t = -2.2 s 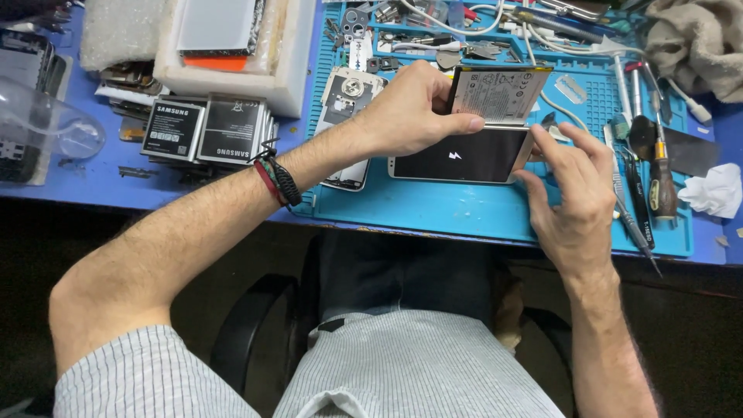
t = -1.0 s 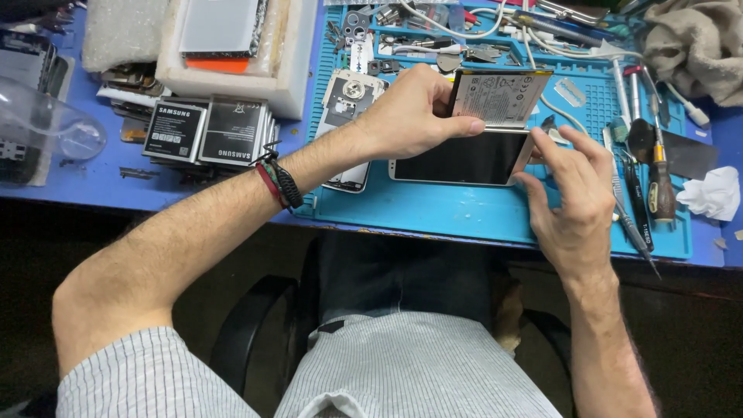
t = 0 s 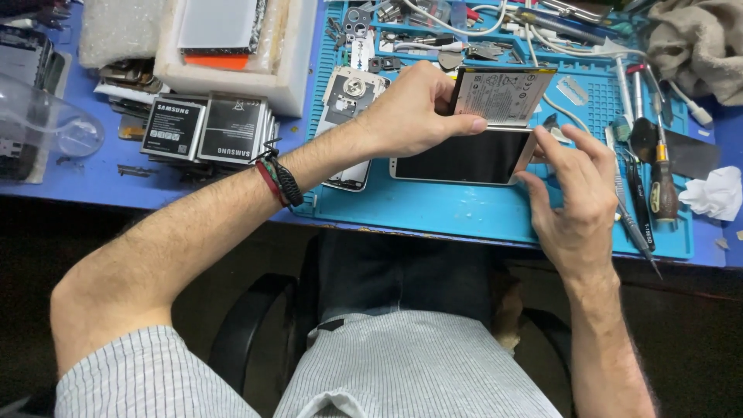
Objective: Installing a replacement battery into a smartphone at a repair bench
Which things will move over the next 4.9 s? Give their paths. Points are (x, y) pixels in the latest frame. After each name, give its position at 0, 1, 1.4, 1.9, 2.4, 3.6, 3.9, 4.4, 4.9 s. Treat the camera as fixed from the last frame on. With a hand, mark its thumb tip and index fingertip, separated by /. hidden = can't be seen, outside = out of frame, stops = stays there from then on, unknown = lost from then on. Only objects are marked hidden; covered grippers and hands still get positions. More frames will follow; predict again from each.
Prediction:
left hand: (487, 125)/(488, 116) (486, 124)/(483, 123) (487, 125)/(486, 119) (487, 124)/(483, 126) (474, 139)/(486, 120) (457, 149)/(454, 146) (460, 144)/(434, 138) (475, 145)/(481, 124) (473, 147)/(482, 130)
right hand: (524, 168)/(542, 130) (523, 168)/(543, 130) (523, 168)/(544, 130) (525, 169)/(544, 129) (525, 168)/(544, 130) (433, 197)/(448, 137) (425, 188)/(445, 136) (573, 147)/(576, 143) (555, 159)/(562, 150)

